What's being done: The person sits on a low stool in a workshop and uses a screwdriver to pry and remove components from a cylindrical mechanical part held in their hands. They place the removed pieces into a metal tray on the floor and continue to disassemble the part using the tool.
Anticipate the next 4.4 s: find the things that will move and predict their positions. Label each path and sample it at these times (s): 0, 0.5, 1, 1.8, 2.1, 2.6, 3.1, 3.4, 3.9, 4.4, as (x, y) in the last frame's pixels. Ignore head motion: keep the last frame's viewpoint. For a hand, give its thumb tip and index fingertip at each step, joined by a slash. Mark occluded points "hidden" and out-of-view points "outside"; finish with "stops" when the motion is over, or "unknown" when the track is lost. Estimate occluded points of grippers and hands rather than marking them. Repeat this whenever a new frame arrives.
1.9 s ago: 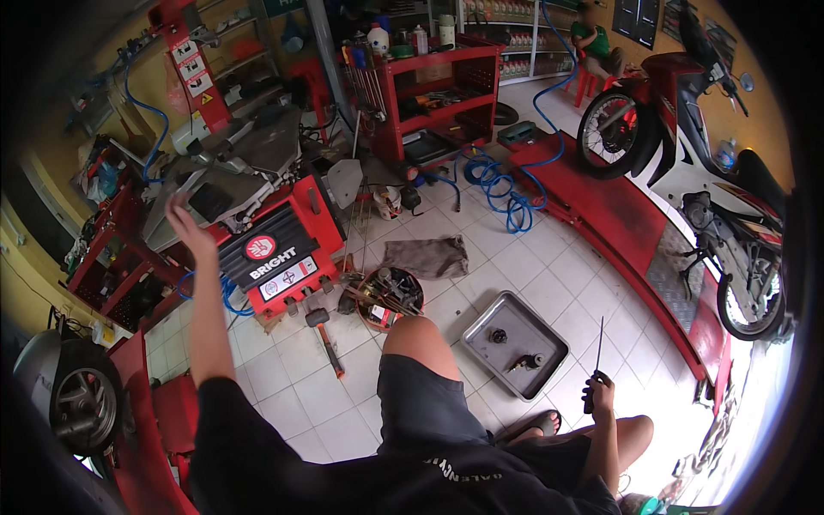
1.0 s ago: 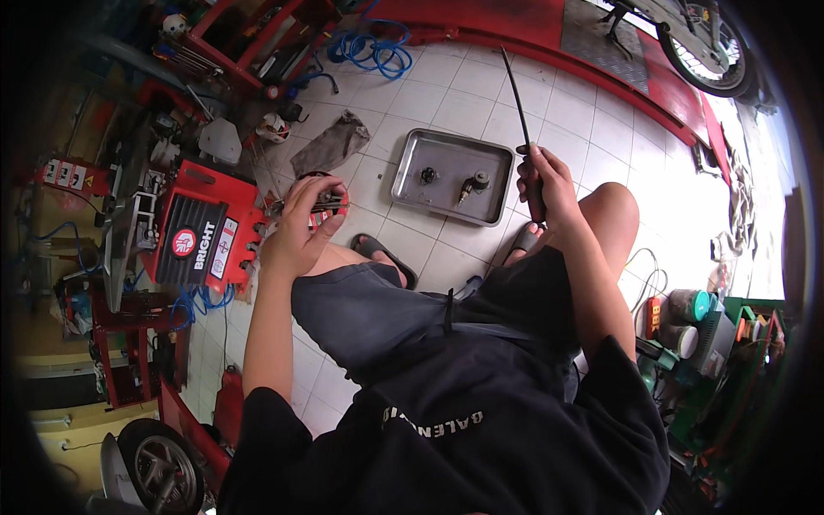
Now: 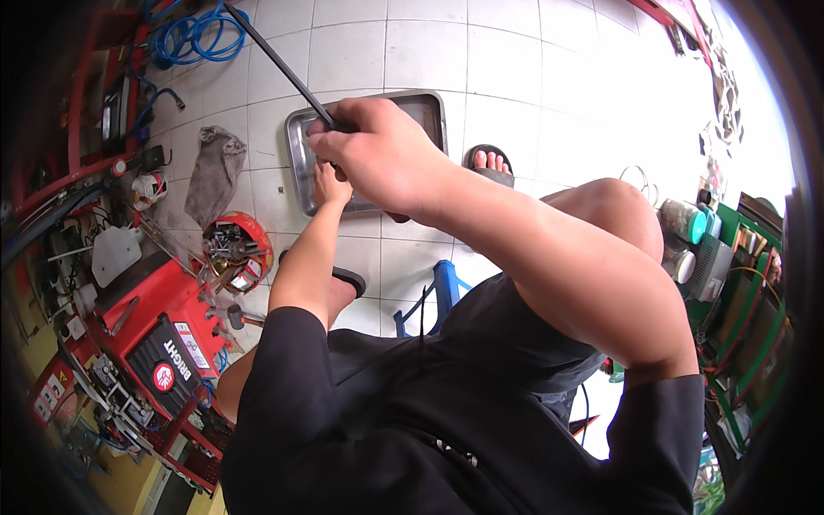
long screwdriver with red handle: (322, 113) (375, 83) (388, 116) (402, 133) (420, 123) (443, 126) (444, 118) (449, 131) (348, 172) (168, 283)
grey metal motor end cap: (331, 171) (322, 177) (182, 353) (160, 306) (170, 303) (180, 341) (227, 299) (225, 314) (167, 344) (161, 390)
left hand: (350, 175)/(327, 156) (316, 176)/(326, 172) (166, 366)/(171, 306) (152, 305)/(166, 279) (163, 293)/(175, 265) (175, 257)/(192, 249) (197, 216)/(227, 217) (197, 218)/(229, 224) (162, 261)/(177, 252) (144, 300)/(157, 270)
right hand: (318, 136)/(328, 145) (332, 92)/(358, 116) (379, 149)/(401, 141) (393, 161)/(413, 161) (403, 150)/(435, 139) (412, 133)/(442, 136) (418, 137)/(448, 140) (424, 149)/(445, 146) (405, 145)/(434, 150) (210, 323)/(172, 284)

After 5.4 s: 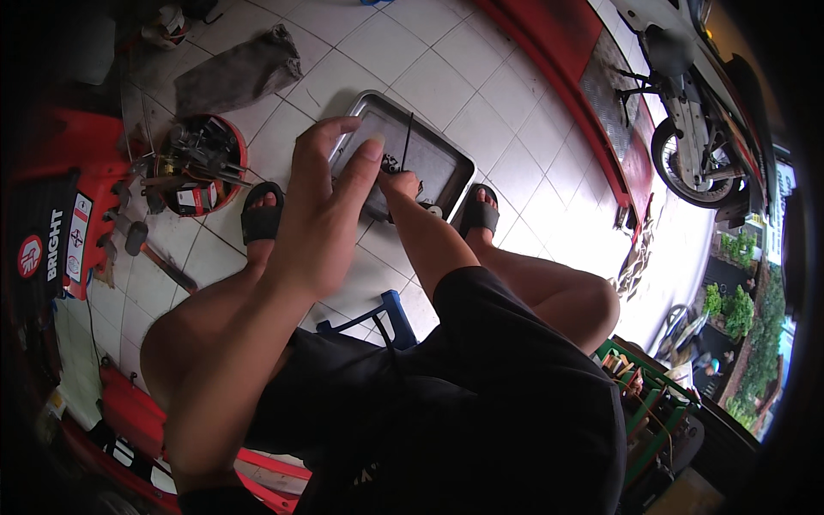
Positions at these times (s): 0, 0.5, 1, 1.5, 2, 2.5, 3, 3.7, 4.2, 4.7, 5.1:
long screwdriver with red handle: (404, 158) (433, 184) (458, 177) (372, 160) (400, 202) (395, 198) (517, 95) (617, 176) (517, 219) (471, 240) (464, 230)
dark cylindrical motor housing: (434, 212) (422, 209) (417, 177) (324, 178) (304, 192) (316, 194) (366, 215) (449, 208) (452, 233) (460, 250) (454, 243)
motor armature with shaft: (414, 201) (414, 201) (414, 201) (414, 201) (414, 201) (405, 194) (483, 121) (528, 220) (505, 264) (498, 276) (492, 269)
left hand: (367, 146)/(351, 123) (357, 146)/(345, 123) (376, 174)/(353, 147) (369, 156)/(353, 141) (334, 176)/(322, 174) (360, 192)/(344, 186) (399, 202)/(381, 168) (438, 207)/(424, 182) (442, 216)/(438, 188) (452, 243)/(449, 204) (437, 251)/(443, 194)
right hand: (379, 171)/(399, 179) (419, 208)/(438, 208) (430, 175)/(425, 183) (366, 165)/(341, 185) (404, 215)/(404, 204) (399, 201)/(400, 201) (493, 112)/(502, 114) (560, 196)/(567, 186) (529, 217)/(541, 203) (500, 229)/(514, 207) (500, 214)/(506, 194)

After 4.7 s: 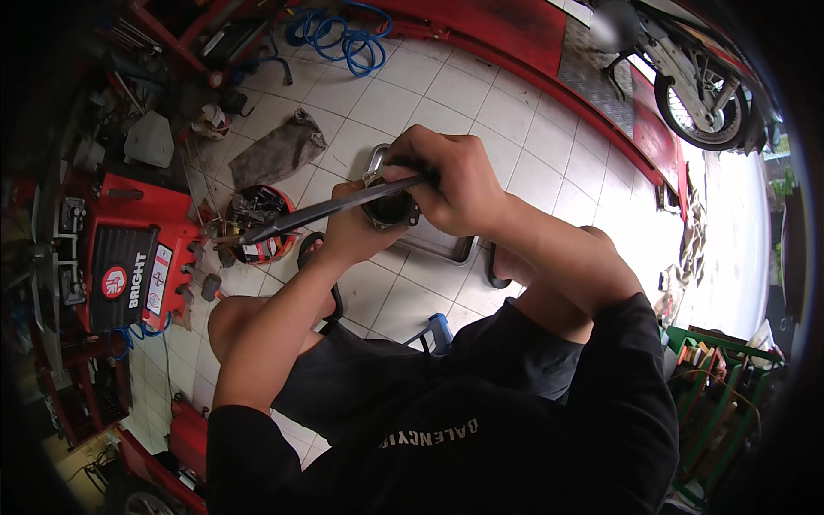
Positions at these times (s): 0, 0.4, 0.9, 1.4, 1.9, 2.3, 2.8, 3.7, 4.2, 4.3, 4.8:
long screwdriver with red handle: (380, 191) (378, 188) (391, 194) (413, 217) (537, 103) (461, 151) (380, 203) (359, 182) (456, 152) (525, 131) (394, 190)
dark cylindrical motor housing: (389, 206) (391, 206) (395, 216) (403, 216) (399, 213) (396, 208) (381, 212) (366, 208) (390, 194) stops
motor armature with shaft: (391, 202) (395, 204) (403, 220) (379, 228) (404, 175) (367, 203) hidden hidden (408, 156) (377, 161) (359, 187)
left hand: (413, 219)/(404, 192) (409, 231)/(402, 188) (410, 246)/(410, 212) (415, 241)/(412, 218) (413, 235)/(405, 218) (413, 229)/(400, 208) (404, 234)/(394, 194) (395, 218)/(387, 193) (401, 212)/(394, 197) (409, 214)/(400, 196) (414, 206)/(406, 190)
right hand: (400, 180)/(402, 162) (401, 172)/(399, 158) (415, 189)/(409, 172) (426, 193)/(424, 183) (453, 131)/(457, 126) (430, 170)/(428, 154) (415, 190)/(410, 169) (400, 183)/(409, 162) (438, 145)/(433, 131) (437, 135)/(438, 127) (411, 180)/(402, 164)

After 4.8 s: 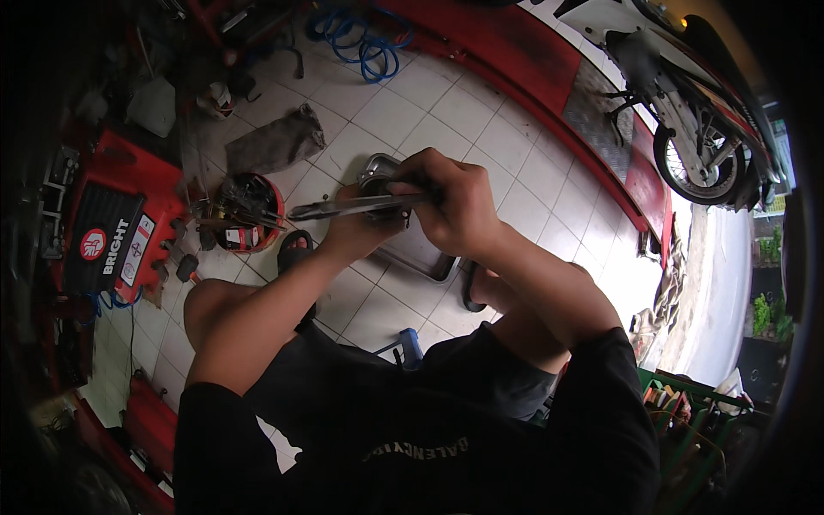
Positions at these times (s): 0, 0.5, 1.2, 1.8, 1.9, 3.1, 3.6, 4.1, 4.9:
long screwdriver with red handle: (393, 201) (377, 232) (354, 199) (476, 127) (479, 133) (429, 151) (466, 158) (458, 171) (426, 181)
grey metal motor end cap: hidden hidden hidden (406, 222) (406, 222) (399, 166) (408, 173) (392, 189) (381, 195)
dark cylindrical motor housing: (384, 201) (365, 190) (367, 198) (309, 176) (301, 169) (325, 155) (352, 193) (355, 188) (365, 198)
motor armature with shaft: (380, 192) (369, 192) hidden hidden hidden (332, 140) (369, 192) (376, 186) (375, 197)
left hand: (405, 219)/(400, 203) (400, 213)/(388, 191) (393, 215)/(393, 196) (311, 151)/(307, 151) (305, 147)/(302, 147) (339, 175)/(332, 166) (344, 202)/(344, 171) (344, 201)/(347, 170) (354, 213)/(355, 184)
right hand: (410, 193)/(405, 176) (399, 197)/(396, 184) (398, 198)/(386, 178) (438, 131)/(431, 121) (436, 147)/(436, 141) (400, 167)/(409, 178) (426, 193)/(413, 165) (394, 229)/(408, 167) (377, 239)/(402, 179)

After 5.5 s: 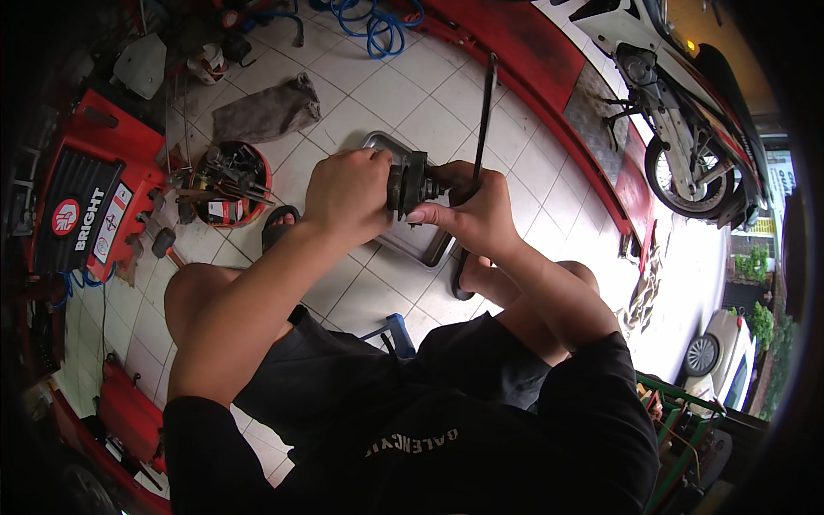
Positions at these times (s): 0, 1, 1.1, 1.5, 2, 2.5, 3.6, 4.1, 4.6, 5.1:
long screwdriver with red handle: (479, 161) (451, 224) (471, 172) (460, 161) (467, 204) (492, 209) (501, 237) (488, 222) (477, 176) (477, 250)
grey metal motor end cap: (417, 183) (413, 204) (417, 197) (421, 200) (423, 185) (415, 196) (427, 205) (417, 208) (413, 205) (420, 225)
dark cylindrical motor housing: (393, 187) (393, 206) (395, 199) (401, 190) (400, 187) (395, 197) (403, 206) (398, 208) (392, 207) (397, 222)
left hand: (376, 200)/(380, 174) (375, 222)/(371, 205) (377, 210)/(375, 192) (378, 189)/(381, 172) (393, 201)/(392, 180) (390, 219)/(378, 204) (390, 231)/(385, 208) (384, 227)/(381, 204) (384, 226)/(376, 207) (393, 252)/(385, 236)
right hand: (409, 224)/(433, 177) (418, 242)/(423, 186) (412, 232)/(428, 191) (423, 184)/(435, 212) (426, 213)/(442, 159) (424, 236)/(422, 173) (444, 237)/(436, 174) (415, 241)/(429, 180) (418, 236)/(425, 180) (442, 253)/(420, 197)

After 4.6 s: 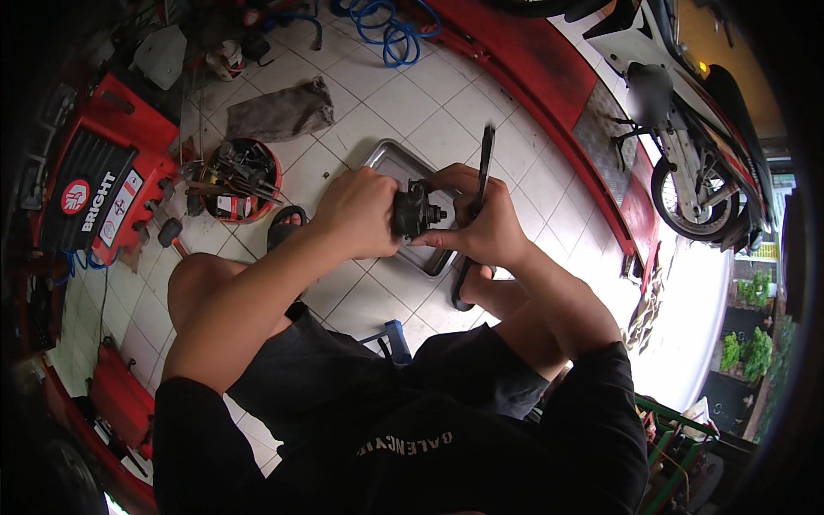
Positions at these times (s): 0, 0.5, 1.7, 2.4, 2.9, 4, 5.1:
long screwdriver with red handle: (482, 187) (478, 258) (476, 271) (479, 269) (480, 270) (544, 200) (469, 267)
grey metal motor end cap: (418, 211) (424, 232) (429, 252) (426, 251) (427, 251) (411, 170) (421, 191)
dark cylindrical motor housing: (398, 212) (402, 227) (389, 267) (386, 268) (387, 268) (401, 217) (407, 234)
left hand: (388, 231)/(383, 212) (396, 256)/(390, 241) (405, 288)/(411, 276) (393, 291)/(421, 275) (393, 291)/(422, 275) (414, 239)/(426, 230) (432, 240)/(444, 237)
right hand: (421, 242)/(431, 188) (444, 260)/(425, 204) (454, 275)/(428, 227) (452, 275)/(426, 225) (453, 276)/(428, 226) (471, 212)/(479, 142) (448, 225)/(457, 189)

